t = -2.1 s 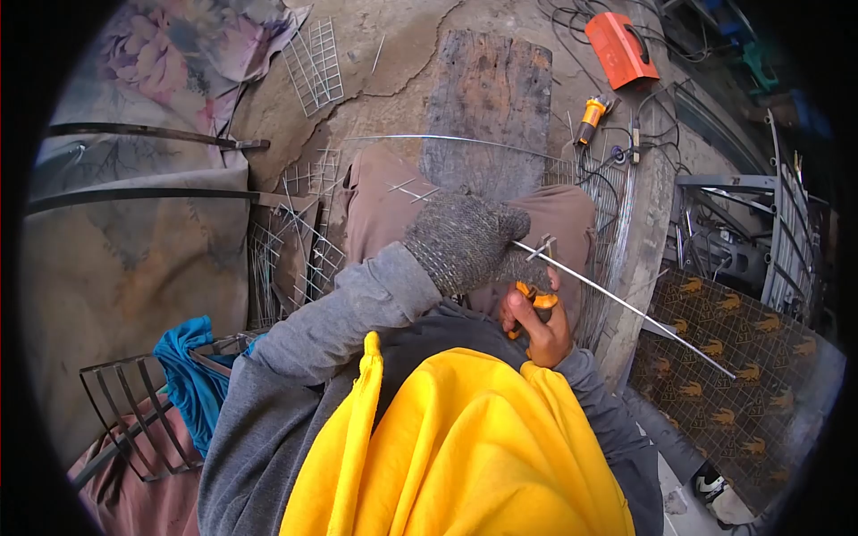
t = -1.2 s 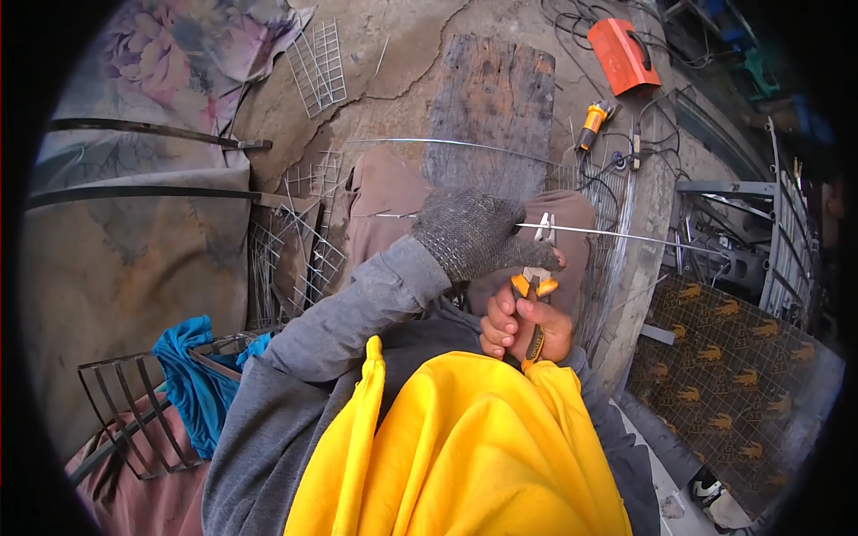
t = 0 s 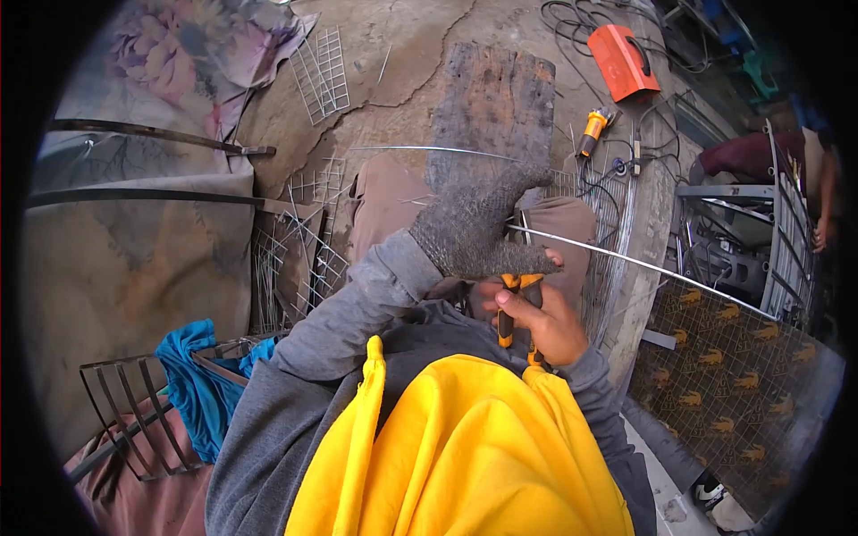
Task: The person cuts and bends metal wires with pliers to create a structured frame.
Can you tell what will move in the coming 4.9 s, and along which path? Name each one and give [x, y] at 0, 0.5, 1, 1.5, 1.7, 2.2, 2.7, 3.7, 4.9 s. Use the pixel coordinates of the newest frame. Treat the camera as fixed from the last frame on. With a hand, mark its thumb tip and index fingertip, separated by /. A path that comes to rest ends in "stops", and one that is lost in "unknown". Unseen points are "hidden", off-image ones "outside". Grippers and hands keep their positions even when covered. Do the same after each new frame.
long metal wire with short cross stubs: [556, 239] [555, 231] [551, 245] [553, 236] [553, 238] [563, 246] [532, 262] [538, 269] [526, 262]
yellow and black pliers: [520, 284] [519, 281] [515, 284] [514, 284] [516, 284] [521, 285] [511, 297] [531, 297] [533, 296]
left hand: [546, 264]/[544, 178] [551, 258]/[539, 162] [546, 252]/[536, 169] [547, 252]/[533, 167] [548, 252]/[533, 169] [543, 244]/[523, 153] [510, 274]/[520, 200] [516, 280]/[486, 246] [527, 288]/[489, 261]
right hand: [503, 294]/[492, 288] [500, 293]/[488, 287] [496, 289]/[480, 289] [495, 291]/[484, 289] [496, 290]/[487, 288] [501, 288]/[495, 299] [489, 308]/[483, 310] [499, 313]/[500, 280] [511, 293]/[517, 271]

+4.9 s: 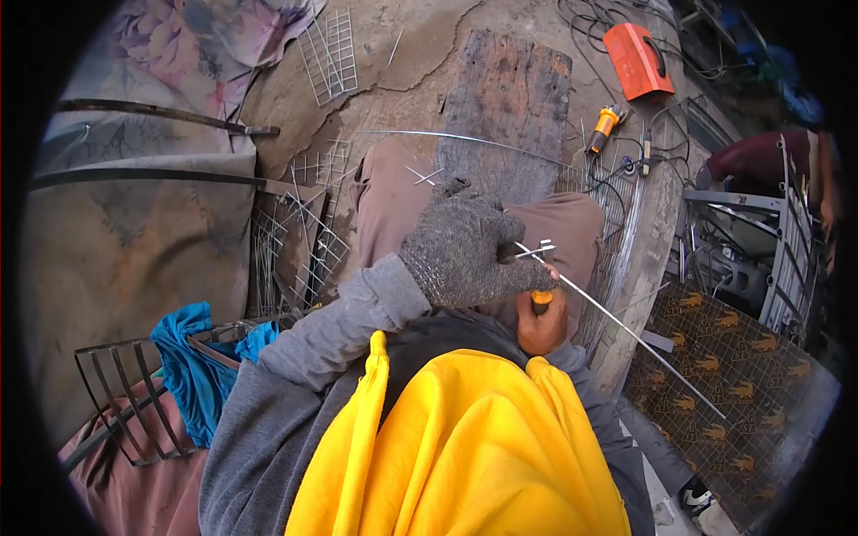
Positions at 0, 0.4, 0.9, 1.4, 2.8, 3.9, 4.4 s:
long metal wire with short cross stubs: [539, 260] [551, 262] [541, 184] [390, 114] [398, 175] [507, 229] [517, 232]
yellow and black pliers: [542, 293] [538, 295] [569, 256] [556, 255] [500, 263] [516, 287] [523, 294]
left hand: [540, 287]/[500, 256] [538, 283]/[499, 248] [527, 212]/[483, 209] [423, 106]/[447, 103] [490, 187]/[497, 164] [543, 249]/[517, 229] [551, 261]/[534, 214]
right hand: [519, 289]/[526, 267] [510, 304]/[511, 276] [553, 255]/[542, 243] [542, 259]/[530, 241] [490, 277]/[439, 267] [491, 294]/[489, 293] [497, 296]/[501, 285]

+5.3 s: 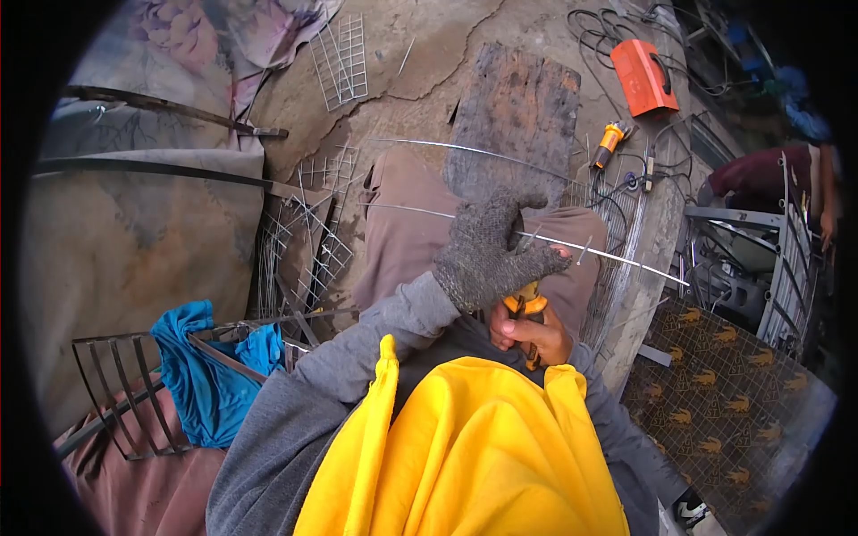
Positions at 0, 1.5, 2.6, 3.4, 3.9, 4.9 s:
long metal wire with short cross stubs: [520, 233] [501, 192] [509, 210] [503, 219] [496, 222] [481, 238]
yellow and black pliers: [524, 304] [548, 289] [542, 295] [538, 300] [539, 303] [526, 307]
left hand: [557, 260]/[535, 197] [522, 209]/[519, 186] [513, 223]/[509, 208] [504, 231]/[502, 218] [507, 239]/[503, 224] [548, 270]/[519, 251]
right hand: [508, 329]/[502, 323] [533, 303]/[522, 291] [527, 315]/[510, 280] [522, 317]/[505, 290] [520, 315]/[504, 311] [503, 314]/[503, 298]

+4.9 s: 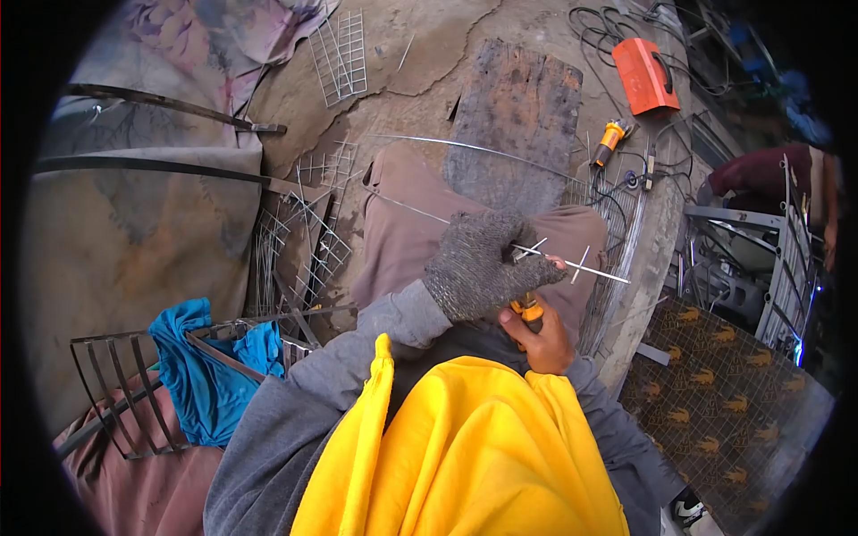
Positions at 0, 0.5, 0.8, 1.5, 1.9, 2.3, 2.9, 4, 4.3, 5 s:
long metal wire with short cross stubs: [483, 237] [497, 238] [496, 232] [487, 208] [483, 219] [480, 226] [480, 224] [480, 227] [478, 231] [485, 234]
yellow and black pliers: [527, 307] [529, 305] [524, 294] [550, 300] [554, 302] [553, 303] [554, 305] [565, 310] stops
left hand: [550, 271]/[521, 251] [540, 254]/[518, 221] [536, 245]/[514, 209] [517, 227]/[508, 215] [511, 243]/[504, 231] [509, 255]/[502, 241] [524, 285]/[516, 239] [544, 325]/[517, 286] [537, 335]/[522, 297] [544, 336]/[530, 293]
right hand: [504, 314]/[504, 298] [513, 322]/[511, 328] [507, 293]/[521, 290] [532, 316]/[520, 285] [534, 316]/[526, 283] [533, 317]/[525, 288] [530, 315]/[524, 312] [542, 325]/[542, 297] [537, 330]/[536, 301] [537, 321]/[542, 310]

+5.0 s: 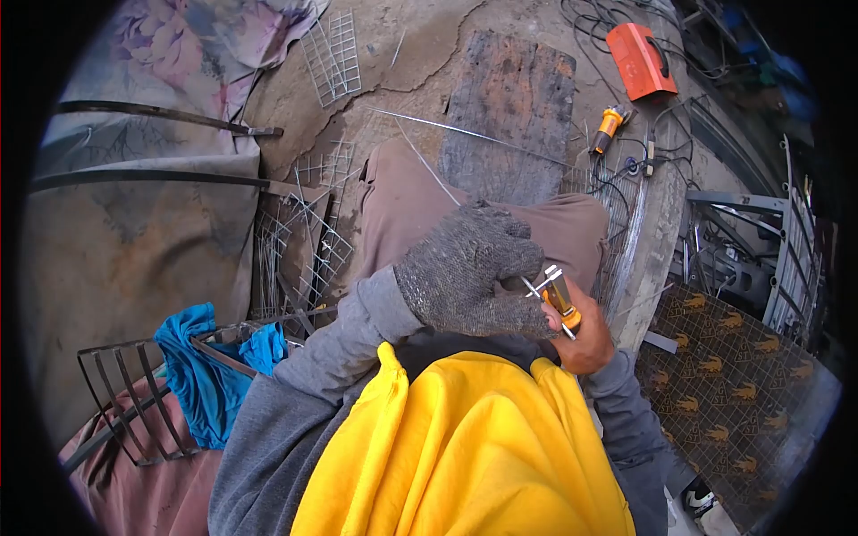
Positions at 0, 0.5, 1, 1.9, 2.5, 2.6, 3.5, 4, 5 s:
long metal wire with short cross stubs: [476, 225] [461, 232] [462, 234] [453, 219] [492, 184] [513, 157] [384, 94] [418, 152] [402, 167]
yellow and black pliers: [564, 307] [548, 300] [540, 294] [541, 277] [606, 267] [612, 275] [552, 364] hidden hidden
left hand: [540, 327]/[524, 284] [537, 308]/[504, 277] [530, 272]/[494, 261] [520, 232]/[483, 237] [500, 188]/[503, 172] [506, 171]/[517, 146] [329, 36]/[335, 13] [455, 162]/[457, 162] [404, 161]/[414, 161]
right hand: [535, 312]/[540, 300] [526, 311]/[526, 290] [524, 298]/[532, 284] [529, 288]/[539, 272] [601, 275]/[582, 254] [608, 279]/[589, 262] [568, 342]/[558, 345] [508, 340]/[516, 340] [546, 283]/[544, 290]

